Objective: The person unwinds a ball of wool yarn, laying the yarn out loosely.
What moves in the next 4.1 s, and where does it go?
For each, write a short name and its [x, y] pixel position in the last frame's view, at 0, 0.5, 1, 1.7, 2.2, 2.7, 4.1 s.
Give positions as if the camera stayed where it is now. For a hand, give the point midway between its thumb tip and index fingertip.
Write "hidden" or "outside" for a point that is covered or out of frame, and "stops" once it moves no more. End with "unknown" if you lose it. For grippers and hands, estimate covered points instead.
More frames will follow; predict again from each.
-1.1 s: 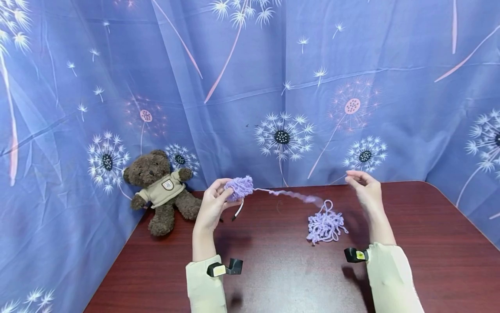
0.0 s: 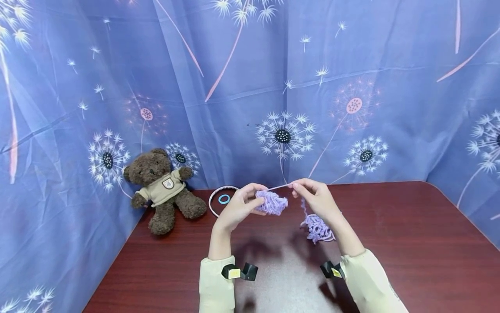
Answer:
ball of lilac wool yarn: [271, 203] [262, 203] [264, 202] [256, 192] [237, 183] [230, 184] [251, 186]
left hand: [269, 196] [266, 194] [269, 191] [258, 195] [238, 186] [230, 186] [252, 186]
right hand: [294, 186] [299, 182] [303, 179] [324, 170] [346, 165] [369, 164] [307, 180]

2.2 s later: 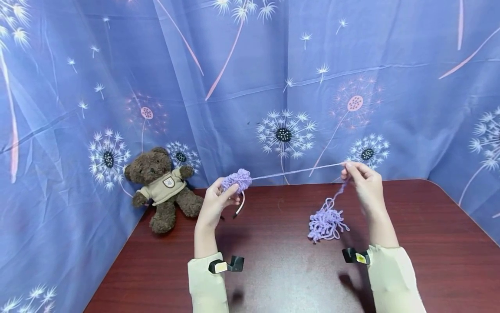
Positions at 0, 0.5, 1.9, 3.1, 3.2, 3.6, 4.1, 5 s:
ball of lilac wool yarn: [237, 182] [230, 183] [252, 185] [235, 181] [235, 182] [243, 178] [236, 183] [231, 185]
left hand: [239, 185] [230, 185] [253, 185] [236, 185] [235, 186] [242, 181] [239, 179] [231, 183]
right hand: [347, 164] [370, 163] [307, 178] [331, 169] [335, 168] [332, 168] [342, 166] [373, 167]

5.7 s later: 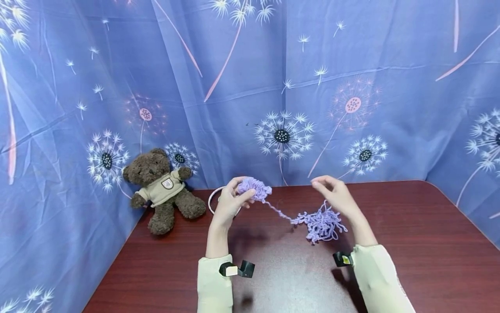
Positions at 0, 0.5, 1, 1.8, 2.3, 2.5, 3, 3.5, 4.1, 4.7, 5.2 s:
ball of lilac wool yarn: [255, 190] [260, 188] [247, 186] [240, 192] [230, 188] [235, 190] [259, 194] [268, 199] [243, 188] [228, 188] [231, 192]
left hand: [255, 185] [263, 186] [249, 187] [238, 185] [226, 184] [231, 185] [255, 187] [264, 192] [241, 184] [229, 179] [234, 184]
right hand: [314, 183] [278, 202] [302, 185] [352, 167] [357, 169] [351, 173] [310, 189] [283, 200] [305, 182] [328, 173] [357, 167]

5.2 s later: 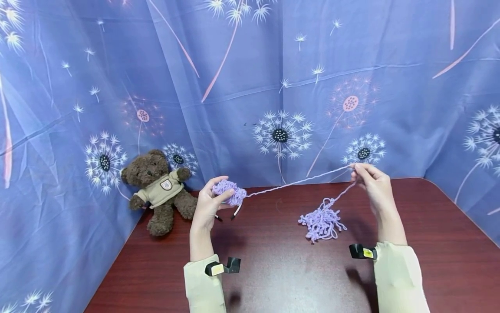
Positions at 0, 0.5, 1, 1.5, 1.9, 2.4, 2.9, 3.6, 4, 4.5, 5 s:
ball of lilac wool yarn: [230, 192] [234, 189] [223, 186] [246, 186] [254, 187] [261, 189] [240, 186] [225, 186] [218, 187] [242, 187] [254, 188]
left hand: [233, 184] [237, 185] [227, 185] [251, 187] [260, 189] [265, 191] [244, 186] [227, 186] [221, 186] [245, 186] [257, 189]
right hand: [355, 166] [354, 173] [364, 179] [344, 190] [302, 190] [283, 195] [334, 171] [363, 171] [356, 174] [332, 176] [273, 198]

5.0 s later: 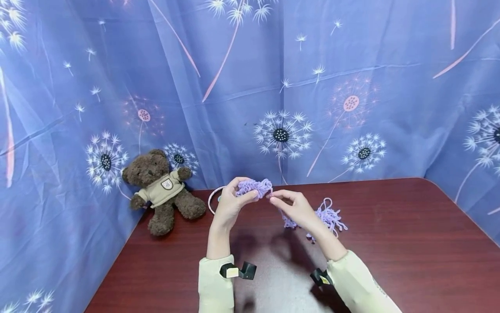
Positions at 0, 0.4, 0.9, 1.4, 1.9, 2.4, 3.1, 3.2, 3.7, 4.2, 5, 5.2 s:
ball of lilac wool yarn: [255, 188] [241, 186] [227, 185] [223, 187] [214, 187] [219, 186] [253, 186] [260, 187] [248, 182] [241, 183] [243, 186] [234, 185]
left hand: [257, 188] [245, 186] [230, 185] [224, 185] [214, 186] [220, 185] [255, 185] [261, 186] [252, 183] [247, 180] [251, 182] [242, 181]
right hand: [274, 198] [309, 175] [352, 164] [368, 166] [379, 169] [363, 172] [270, 200] [261, 206] [271, 202] [290, 186] [324, 169] [334, 166]

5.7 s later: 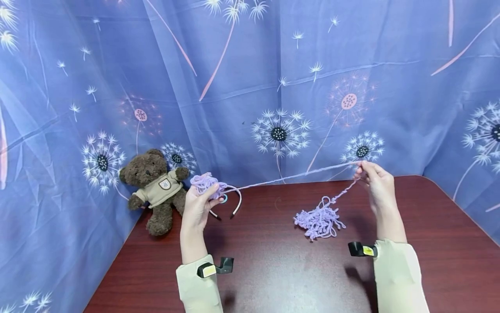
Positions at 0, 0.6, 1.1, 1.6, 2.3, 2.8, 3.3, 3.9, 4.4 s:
ball of lilac wool yarn: [208, 185] [249, 183] [260, 184] [253, 184] [245, 184] [238, 185] [230, 184] [234, 184] [247, 185]
left hand: [215, 180] [257, 179] [270, 182] [262, 180] [251, 179] [242, 179] [233, 179] [237, 180] [251, 181]
right hand: [361, 163] [341, 173] [283, 187] [293, 188] [334, 167] [360, 161] [368, 164] [348, 172] [292, 183]

